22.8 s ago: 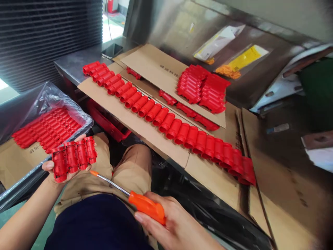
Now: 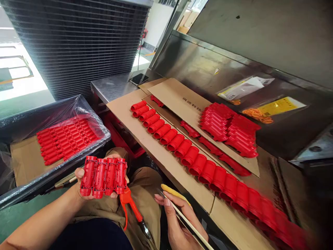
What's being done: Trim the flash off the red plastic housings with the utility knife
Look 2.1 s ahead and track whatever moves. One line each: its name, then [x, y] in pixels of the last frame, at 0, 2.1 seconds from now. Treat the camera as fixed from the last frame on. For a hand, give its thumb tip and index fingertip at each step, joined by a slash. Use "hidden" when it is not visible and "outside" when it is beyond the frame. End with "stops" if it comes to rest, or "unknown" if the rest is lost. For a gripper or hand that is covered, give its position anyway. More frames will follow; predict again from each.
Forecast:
slim utility knife: [186, 222] outside
bunch of red plastic housings: [104, 176] [112, 180]
left hand: [81, 174]/[121, 157] [93, 174]/[116, 174]
right hand: [166, 199]/[162, 195] [123, 223]/[113, 223]

